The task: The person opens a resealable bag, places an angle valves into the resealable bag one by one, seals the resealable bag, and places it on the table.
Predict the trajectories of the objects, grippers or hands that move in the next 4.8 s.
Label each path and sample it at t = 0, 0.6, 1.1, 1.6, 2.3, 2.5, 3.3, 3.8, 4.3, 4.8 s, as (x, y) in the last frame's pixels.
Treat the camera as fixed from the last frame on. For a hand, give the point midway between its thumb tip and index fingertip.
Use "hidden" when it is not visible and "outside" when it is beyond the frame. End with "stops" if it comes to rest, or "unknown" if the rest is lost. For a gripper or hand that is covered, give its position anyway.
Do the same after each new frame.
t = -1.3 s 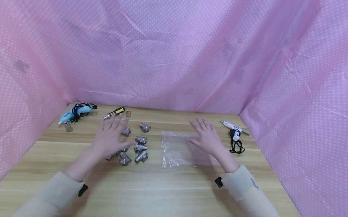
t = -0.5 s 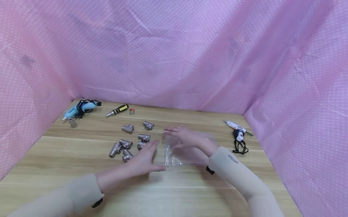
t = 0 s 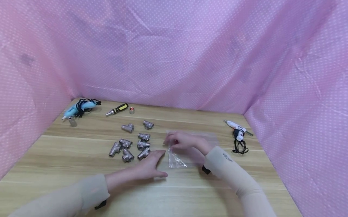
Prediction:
left hand: (165, 163) (167, 169) (168, 163) (165, 156) (165, 159) (166, 159) (169, 157) (165, 153) (163, 153) (147, 150)
right hand: (166, 148) (175, 148) (183, 147) (190, 145) (182, 139) (184, 139) (182, 136) (184, 138) (178, 135) (173, 136)

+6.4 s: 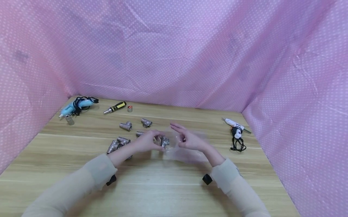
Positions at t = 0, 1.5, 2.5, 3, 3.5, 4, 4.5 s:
clear resealable plastic bag: (188, 146) (183, 142) stops
silver metal angle valve: (164, 142) (176, 147) stops
silver metal angle valve: (128, 157) (128, 157) (129, 151) (135, 141) (151, 133) (164, 138) (174, 145)
left hand: (164, 143) (134, 142) (127, 154) (135, 143) (151, 135) (163, 140) (164, 138)
right hand: (173, 136) (173, 127) stops

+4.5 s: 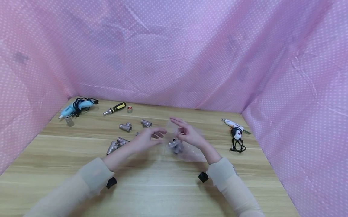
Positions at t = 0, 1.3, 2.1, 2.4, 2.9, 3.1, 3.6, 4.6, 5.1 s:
silver metal angle valve: (113, 148) (113, 148) (116, 145) (120, 139) (139, 128) (149, 128) (166, 136) (170, 146) (170, 146)
left hand: (163, 138) (112, 143) (114, 146) (118, 140) (136, 130) (147, 130) (164, 137) (147, 131) (125, 137)

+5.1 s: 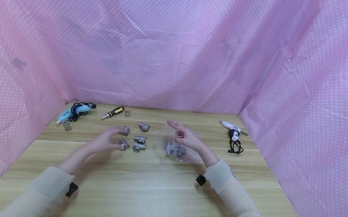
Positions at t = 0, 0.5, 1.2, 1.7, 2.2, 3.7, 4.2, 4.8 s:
silver metal angle valve: (124, 144) (124, 145) (125, 143) (134, 134) (154, 137) (165, 145) stops
left hand: (123, 140) (120, 145) (120, 144) (129, 136) (151, 138) (145, 135) (136, 145) (135, 148)

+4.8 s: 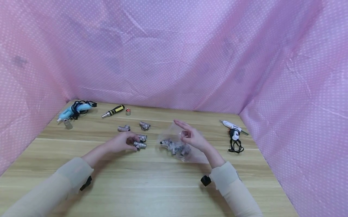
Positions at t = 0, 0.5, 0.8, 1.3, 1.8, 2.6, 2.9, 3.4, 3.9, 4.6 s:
silver metal angle valve: (140, 145) (141, 145) (142, 142) (150, 134) (166, 134) (173, 146) hidden hidden hidden hidden
left hand: (136, 147) (137, 146) (139, 143) (146, 135) (163, 135) (169, 137) (163, 134) (143, 134) (138, 139) (137, 139)

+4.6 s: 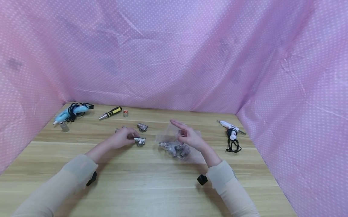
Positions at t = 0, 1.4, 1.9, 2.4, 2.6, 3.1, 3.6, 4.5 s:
silver metal angle valve: (139, 141) (165, 136) (175, 147) hidden hidden hidden hidden hidden
left hand: (135, 141) (161, 135) (168, 140) (152, 133) (141, 131) (123, 128) (118, 130) (123, 126)

